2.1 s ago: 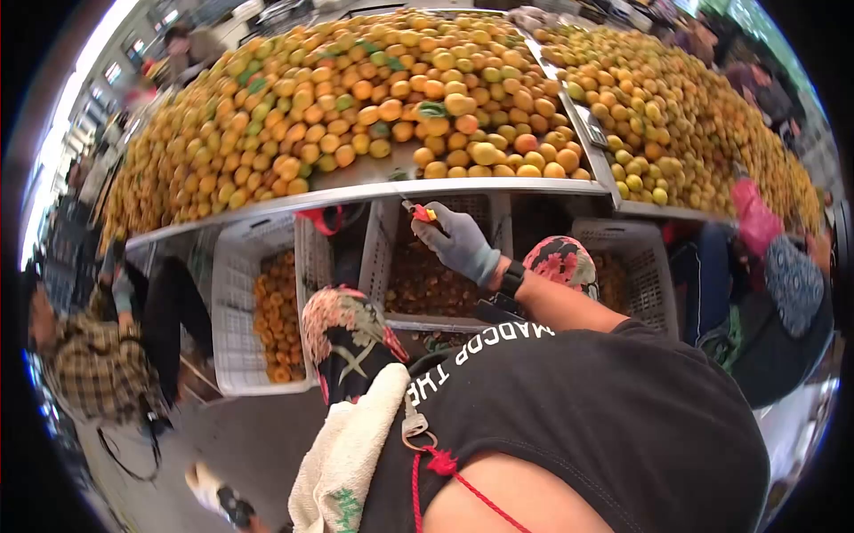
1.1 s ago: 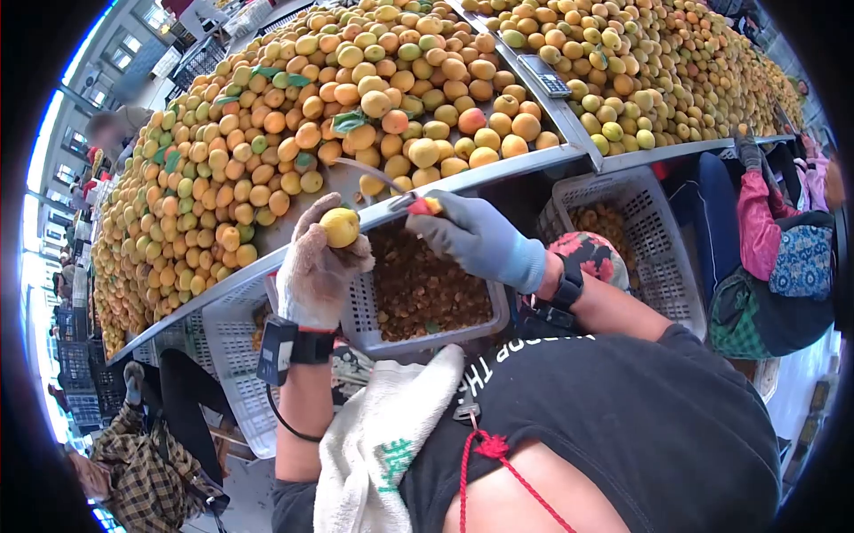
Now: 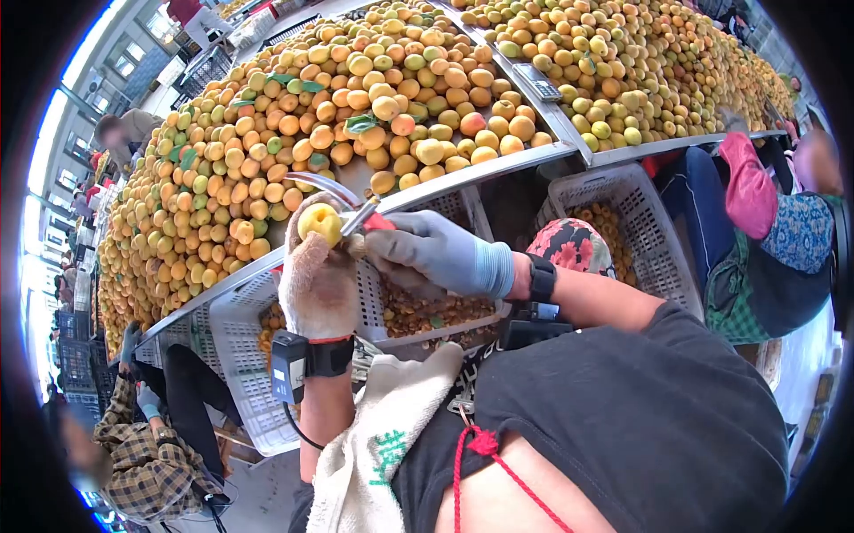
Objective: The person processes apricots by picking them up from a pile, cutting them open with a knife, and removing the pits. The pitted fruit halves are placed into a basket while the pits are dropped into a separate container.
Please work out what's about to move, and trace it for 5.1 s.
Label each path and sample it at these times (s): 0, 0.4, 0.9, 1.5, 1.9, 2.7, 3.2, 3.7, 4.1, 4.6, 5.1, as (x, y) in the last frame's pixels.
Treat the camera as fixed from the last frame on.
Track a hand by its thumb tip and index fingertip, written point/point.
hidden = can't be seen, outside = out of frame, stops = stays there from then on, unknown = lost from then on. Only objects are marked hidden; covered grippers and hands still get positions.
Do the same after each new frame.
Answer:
red-handled curved knife: (364, 216) (369, 231) (360, 238) (364, 234) (365, 242) (379, 199) (343, 233) (360, 209) (379, 205) (306, 291) (318, 250)
yellow apricot: (319, 224) (320, 222) (327, 220) (341, 217) (343, 224) (378, 240) (366, 243) (387, 276) (380, 250) (323, 305) (326, 296)
left hand: (315, 243)/(316, 203) (325, 234)/(315, 201) (295, 224)/(339, 202) (317, 215)/(347, 209) (314, 221)/(362, 218) (384, 257)/(353, 213) (338, 245)/(384, 237) (335, 235)/(377, 239) (360, 239)/(388, 245) (287, 295)/(298, 277) (334, 305)/(337, 288)
right hand: (368, 241)/(391, 270) (378, 257)/(375, 240) (388, 264)/(390, 233) (388, 258)/(396, 240) (393, 266)/(398, 248) (368, 211)/(368, 221) (337, 264)/(352, 251) (360, 236)/(366, 229) (381, 238)/(383, 226) (328, 314)/(324, 296) (332, 276)/(324, 274)

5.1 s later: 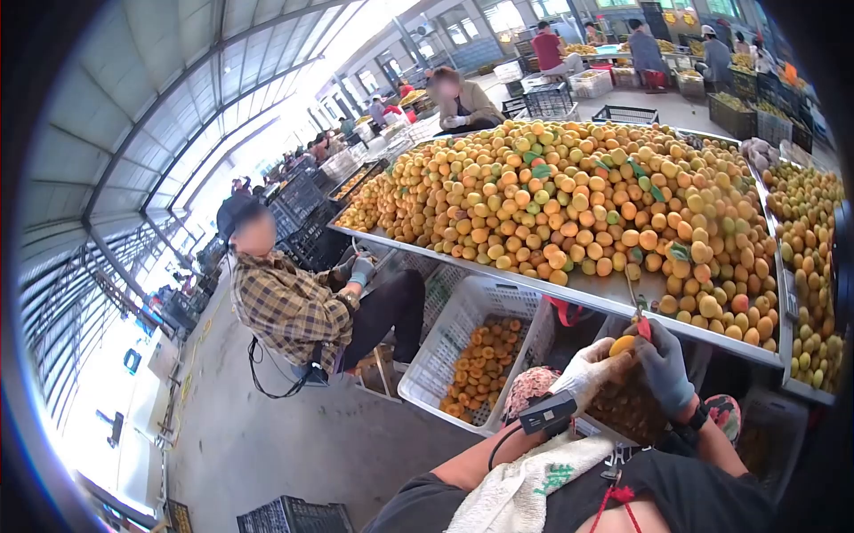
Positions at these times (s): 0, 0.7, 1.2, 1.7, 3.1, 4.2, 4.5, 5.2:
red-handled curved knife: (640, 320) (529, 337) (490, 350) (493, 355) (485, 341) (695, 330) (711, 327) (671, 323)
yellow apricot: (622, 348) (518, 370) (493, 374) hidden (448, 393) hidden hidden hidden
yellow-orange apricot: (669, 304) (669, 304) (669, 304) (669, 304) (669, 304) (669, 304) (674, 304) (642, 331)
left hand: (628, 356)/(630, 349) (527, 388)/(526, 383) (494, 370)/(499, 351) (503, 364)/(513, 358) (427, 391)/(443, 384) (652, 306)/(651, 293) (677, 306)/(674, 293) (651, 340)/(653, 319)
right hand: (637, 340)/(632, 335) (534, 349)/(522, 361) (497, 369)/(493, 363) (504, 380)/(510, 372) (493, 360)/(505, 361) (692, 345)/(692, 346) (707, 337)/(704, 344) (670, 341)/(667, 338)

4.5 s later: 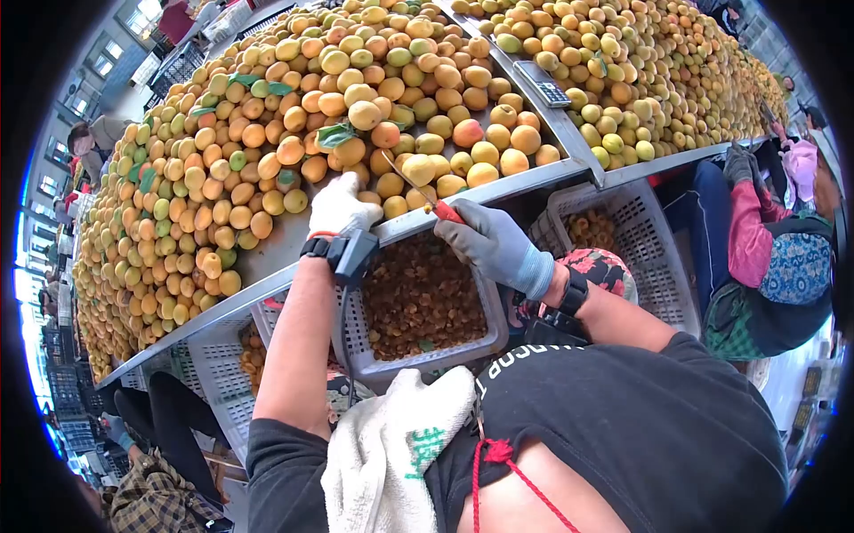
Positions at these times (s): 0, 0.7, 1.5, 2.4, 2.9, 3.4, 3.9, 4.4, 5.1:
red-handled curved knife: (436, 207) (331, 325) (350, 367) (351, 358) (338, 369) (343, 350) (335, 338) (335, 314) (331, 285)
yellow-orange apricot: (368, 201) (309, 372) (288, 381) (324, 379) (277, 379) (258, 369) (259, 355) (296, 312) (325, 309)
left hand: (371, 205)/(358, 191) (324, 376)/(311, 314) (304, 382)/(295, 332) (363, 377)/(326, 349) (319, 384)/(292, 321) (292, 361)/(269, 315) (257, 347)/(286, 312) (273, 314)/(306, 284) (307, 318)/(336, 287)
right hand: (440, 227)/(443, 232) (353, 362)/(351, 340) (371, 397)/(389, 366) (360, 390)/(376, 375) (360, 387)/(395, 410) (352, 385)/(355, 368) (357, 371)/(358, 343) (344, 343)/(356, 315) (329, 331)/(343, 309)

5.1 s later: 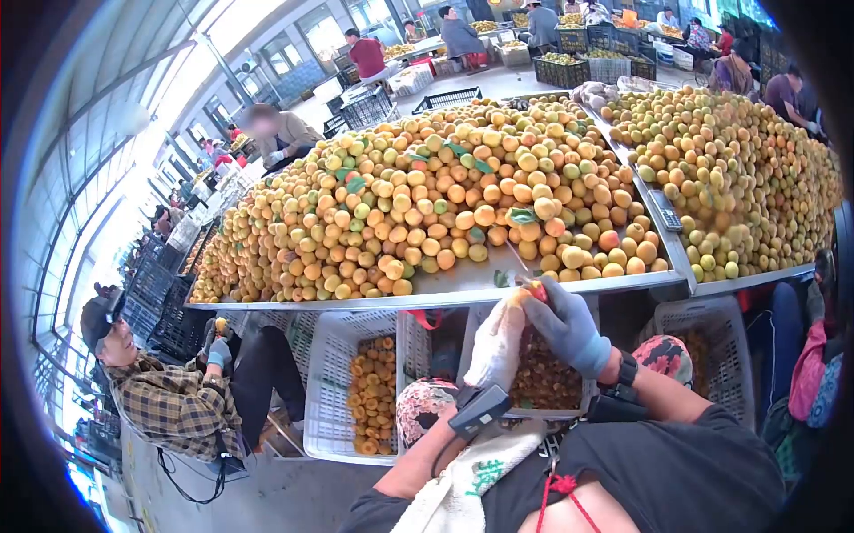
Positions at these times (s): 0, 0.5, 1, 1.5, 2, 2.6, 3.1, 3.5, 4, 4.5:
red-handled curved knife: (532, 282) (511, 318) (533, 293) (513, 300) (509, 331) (519, 304) (534, 310) (557, 294) (555, 283) (533, 310)
yellow-orange apricot: (522, 296) (507, 323) (517, 327) (508, 334) (515, 373) (524, 377) hidden hidden hidden hidden
yellow apricot: hidden hidden hidden hidden hidden hidden hidden hidden (518, 286) (515, 314)
left hand: (509, 298)/(521, 295) (495, 314)/(520, 323) (504, 312)/(529, 307) (497, 316)/(509, 322) (490, 330)/(498, 336) (522, 337)/(528, 346) (369, 330)/(362, 329) (536, 256)/(518, 251) (528, 299)/(524, 270) (522, 333)/(523, 300)
right hand: (524, 304)/(529, 301) (508, 339)/(517, 315) (523, 315)/(528, 306) (514, 327)/(511, 313) (523, 352)/(512, 328) (524, 330)/(531, 323) (542, 332)/(542, 323) (561, 311)/(558, 295) (562, 297)/(555, 297) (535, 325)/(532, 324)

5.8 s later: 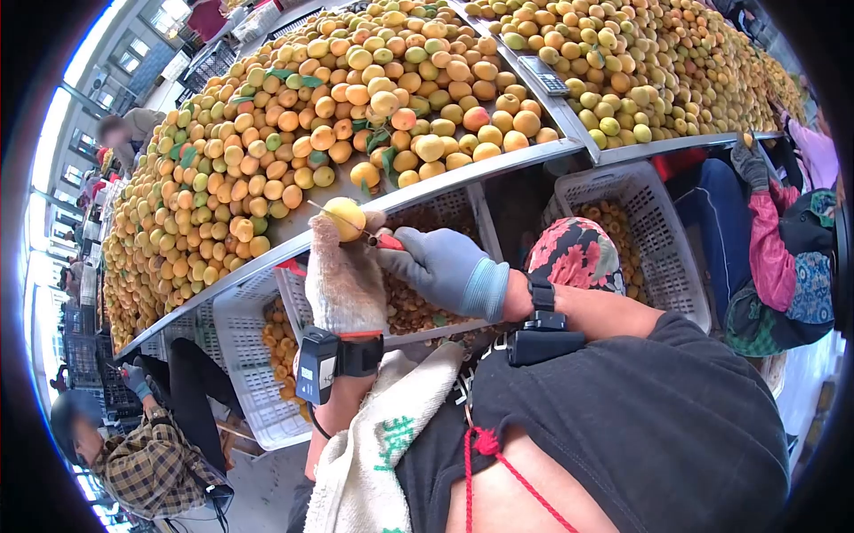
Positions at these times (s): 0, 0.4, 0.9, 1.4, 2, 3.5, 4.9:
red-handled curved knife: (375, 240) (370, 237) (373, 231) (382, 232) (377, 209) (383, 192) (484, 190)
yellow apricot: (343, 220) (343, 217) (348, 212) (332, 216) (391, 234) (386, 259) (375, 259)
left hand: (312, 221)/(353, 207) (297, 215)/(344, 194) (304, 212)/(364, 202) (301, 214)/(343, 210) (370, 224)/(405, 212) (378, 249)/(395, 230) (400, 266)/(386, 232)
right hand: (382, 258)/(396, 254) (381, 254)/(398, 241) (381, 250)/(398, 243) (381, 249)/(394, 238) (387, 255)/(402, 221) (391, 236)/(398, 217) (413, 213)/(413, 245)

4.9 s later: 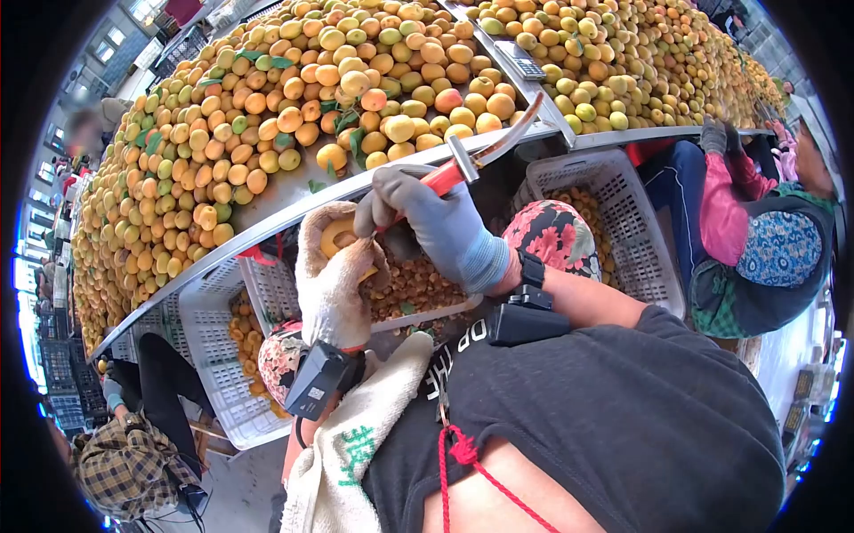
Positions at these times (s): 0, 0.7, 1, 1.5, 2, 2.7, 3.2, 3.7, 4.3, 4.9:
red-handled curved knife: (460, 164) (396, 259) (401, 223) (399, 186) (394, 150) (335, 206) (434, 92) (258, 262) (281, 272) (213, 392)
yellow apricot: (342, 240) (347, 267) (302, 288) hidden hidden hidden hidden hidden hidden hidden
orange apricot: (331, 159) (331, 159) (331, 159) (331, 159) (329, 169) (297, 212) (247, 261) (235, 319) (260, 296) (219, 370)
left hand: (368, 246)/(354, 210) (311, 226)/(350, 224) (281, 262)/(292, 259) (311, 178)/(292, 169) (333, 196)/(322, 149) (299, 233)/(292, 193) (246, 290)/(251, 243) (262, 358)/(221, 289) (289, 334)/(251, 277) (249, 428)/(207, 346)
right hand: (384, 187)/(383, 222) (365, 255)/(349, 237) (362, 247)/(359, 239) (368, 212)/(378, 221) (380, 172)/(378, 174) (323, 254)/(318, 210) (423, 121)/(424, 109) (302, 292)/(289, 280) (305, 311)/(299, 294) (246, 409)/(302, 439)

